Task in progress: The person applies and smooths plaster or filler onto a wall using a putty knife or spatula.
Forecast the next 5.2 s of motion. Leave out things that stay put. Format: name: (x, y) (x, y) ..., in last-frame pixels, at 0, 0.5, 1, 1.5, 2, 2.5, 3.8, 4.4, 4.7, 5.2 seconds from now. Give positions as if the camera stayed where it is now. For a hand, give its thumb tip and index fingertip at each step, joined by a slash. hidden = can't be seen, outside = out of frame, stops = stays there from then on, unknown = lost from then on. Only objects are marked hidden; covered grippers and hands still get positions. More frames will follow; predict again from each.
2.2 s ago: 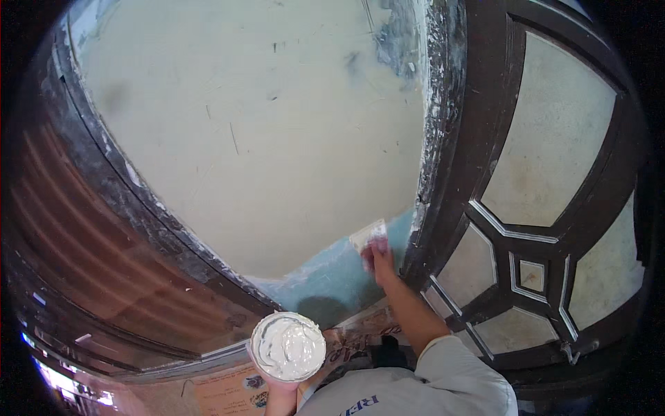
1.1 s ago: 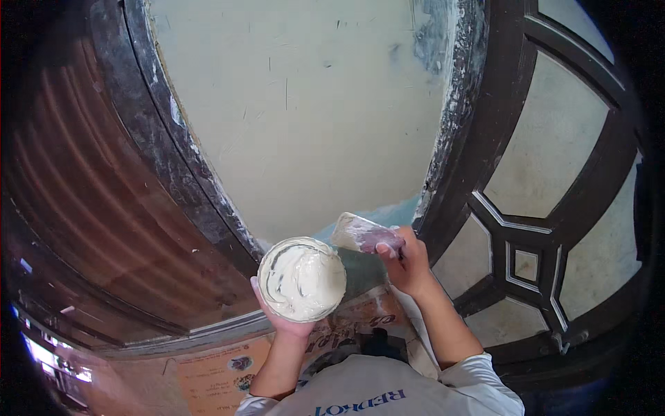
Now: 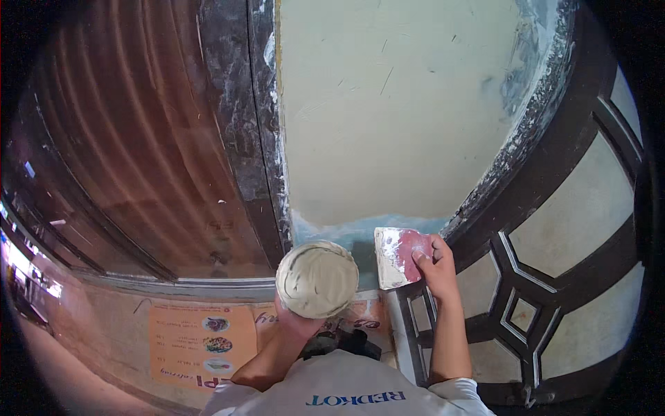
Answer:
pink putty scraper: (402, 257) (409, 260) (414, 260) (409, 262) (387, 270) (367, 257) (350, 254) (372, 237) (385, 232) (348, 259)
left hand: (282, 287)/(307, 262) (284, 269)/(312, 252) (293, 269)/(324, 255) (286, 270)/(315, 254) (267, 269)/(315, 246) (271, 280)/(320, 252) (263, 265)/(295, 243) (263, 268)/(299, 247) (262, 263)/(302, 242) (268, 266)/(307, 245)
right hand: (414, 253)/(415, 246) (420, 255)/(420, 246) (426, 254)/(426, 244) (423, 252)/(422, 244) (399, 262)/(400, 251) (380, 260)/(381, 246) (373, 279)/(356, 265) (384, 263)/(378, 249) (403, 245)/(401, 232) (358, 284)/(344, 274)

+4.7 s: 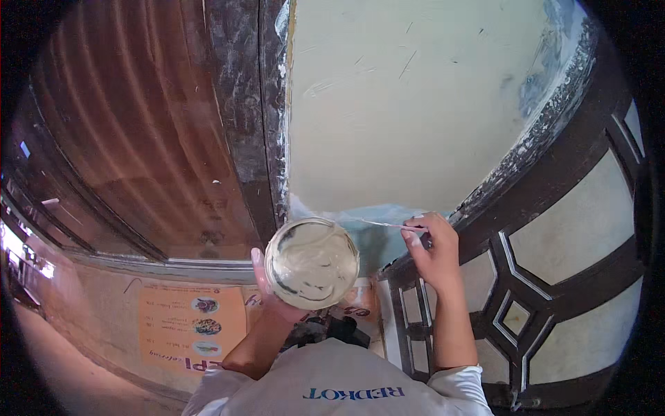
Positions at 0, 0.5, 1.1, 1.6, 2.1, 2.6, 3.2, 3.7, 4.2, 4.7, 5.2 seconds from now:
round lid holding white putty: (312, 263) (314, 263) (306, 258) (312, 256) (337, 247) (349, 242) (362, 237) (364, 236) (367, 235) (372, 232) (353, 245)
pink putty scraper: (390, 225) (350, 251) (349, 262) (381, 245) (395, 242) (426, 225) (485, 180) (529, 110) (555, 15) (546, 44) (558, 5)
left hand: (257, 250)/(301, 229) (262, 254)/(305, 232) (256, 252)/(296, 227) (258, 249)/(298, 226) (286, 236)/(321, 215) unknown
right hand: (408, 240)/(407, 226) (359, 279)/(345, 268) (368, 283)/(355, 271) (393, 251)/(390, 244) (405, 249)/(408, 240) (433, 225)/(432, 217) (491, 187)/(486, 184) (530, 132)/(537, 114) (555, 34)/(555, 15) (545, 62)/(545, 43) (566, 34)/(564, 11)

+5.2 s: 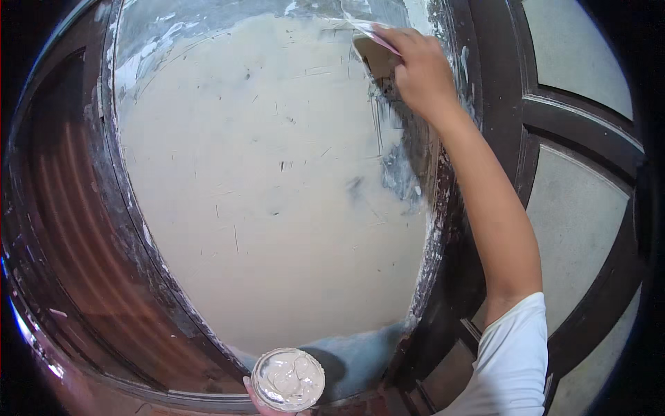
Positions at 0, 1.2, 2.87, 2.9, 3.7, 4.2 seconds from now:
round lid holding white putty: (288, 380) (306, 381) (287, 379) (285, 380) (264, 385) (238, 385)
pink putty scraper: (372, 33) (421, 250) (341, 338) (340, 339) (278, 361) (275, 361)
left hand: (243, 380)/(265, 364) (266, 373)/(296, 357) (235, 379)/(277, 358) (234, 381)/(275, 358) (248, 403)/(259, 379) (222, 402)/(234, 380)
right hand: (404, 60)/(381, 34) (424, 264)/(423, 247) (354, 326)/(349, 305) (353, 327)/(348, 306) (295, 357)/(271, 334) (296, 377)/(288, 355)

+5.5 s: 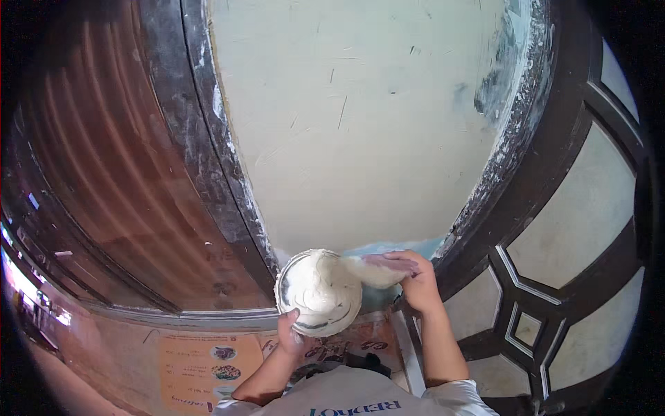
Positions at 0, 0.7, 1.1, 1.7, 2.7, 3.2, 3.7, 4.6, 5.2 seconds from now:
round lid holding white putty: (318, 292) (344, 275) (358, 268) (375, 258) (384, 265) (372, 266) (372, 265) (379, 265) (368, 267)
pink putty scraper: (378, 269) (400, 236) (398, 229) (413, 223) (472, 137) (485, 137) (475, 134) (474, 162) (468, 134)
left hand: (295, 310)/(304, 285) (330, 297)/(331, 279) (350, 294)/(346, 275) (372, 288)/(374, 275) (370, 278)/(366, 265) (356, 279)/(352, 267) (357, 277)/(356, 267) (364, 275)/(360, 262) (353, 278)/(351, 266)
right hand: (390, 272)/(385, 258) (420, 245)/(414, 225) (417, 243)/(410, 235) (425, 237)/(425, 229) (481, 139)/(487, 134) (489, 139)/(493, 137) (490, 136)/(494, 133) (485, 169)/(491, 160) (477, 149)/(474, 141)

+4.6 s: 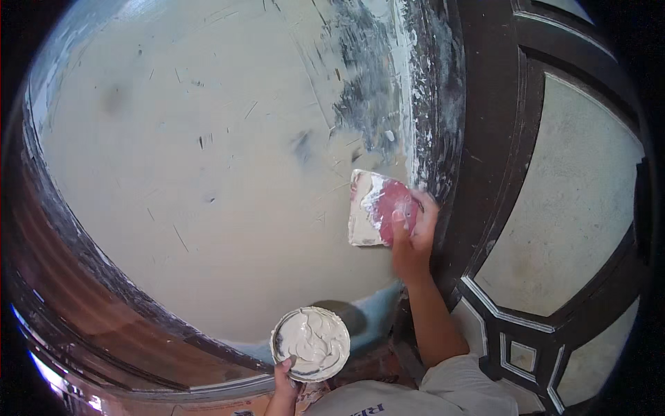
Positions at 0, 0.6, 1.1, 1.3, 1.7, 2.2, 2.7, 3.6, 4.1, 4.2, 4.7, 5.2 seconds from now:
round lid holding white putty: (311, 344) (304, 345) (306, 344) (309, 344) (309, 344) (312, 347) (313, 344) (304, 347) (290, 348) (288, 349) (284, 348) (290, 347)
pink putty scraper: (381, 209) (358, 177) (398, 224) (344, 210) (389, 267) (384, 246) (372, 257) (369, 259) (353, 263) (351, 262) (377, 219) (354, 218)
left hand: (287, 360)/(294, 342) (281, 361)/(290, 345) (280, 357)/(293, 340) (283, 356)/(295, 340) (285, 356)/(296, 342) (286, 358)/(298, 342) (287, 360)/(300, 345) (281, 365)/(291, 344) (263, 363)/(279, 347) (261, 362)/(276, 347) (259, 358)/(275, 343) (262, 355)/(284, 344)
right hand: (400, 212)/(410, 194) (376, 192)/(371, 182) (406, 240)/(403, 237) (365, 225)/(360, 216) (393, 277)/(391, 269) (396, 256)/(420, 230) (391, 269)/(393, 262) (381, 257)/(383, 246) (363, 254)/(364, 248) (358, 252)/(362, 248) (390, 213)/(396, 209) (364, 210)/(379, 205)

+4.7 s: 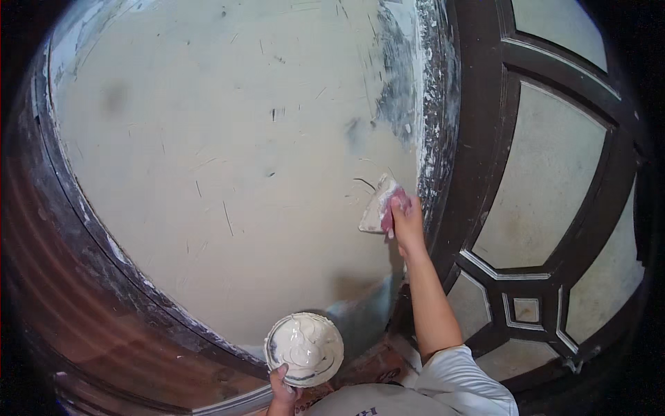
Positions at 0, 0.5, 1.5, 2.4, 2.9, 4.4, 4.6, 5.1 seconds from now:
round lid holding white putty: (303, 349) (310, 348) (307, 350) (310, 352) (311, 355) stops
pink putty scraper: (382, 207) (366, 206) (396, 272) (392, 202) (393, 253) (334, 222) (382, 228) (374, 245)
left hand: (281, 365)/(291, 347) (283, 360)/(300, 346) (297, 379)/(290, 353) (290, 372)/(292, 356) (284, 368)/(289, 355) (289, 367)/(303, 353) (283, 368)/(300, 356) (287, 364)/(303, 351)
right hand: (395, 200)/(398, 198) (377, 197)/(388, 192) (406, 262)/(400, 267) (405, 199)/(407, 203) (403, 249)/(403, 251) (347, 212)/(362, 207) (386, 228)/(391, 226) (384, 242)/(389, 241)

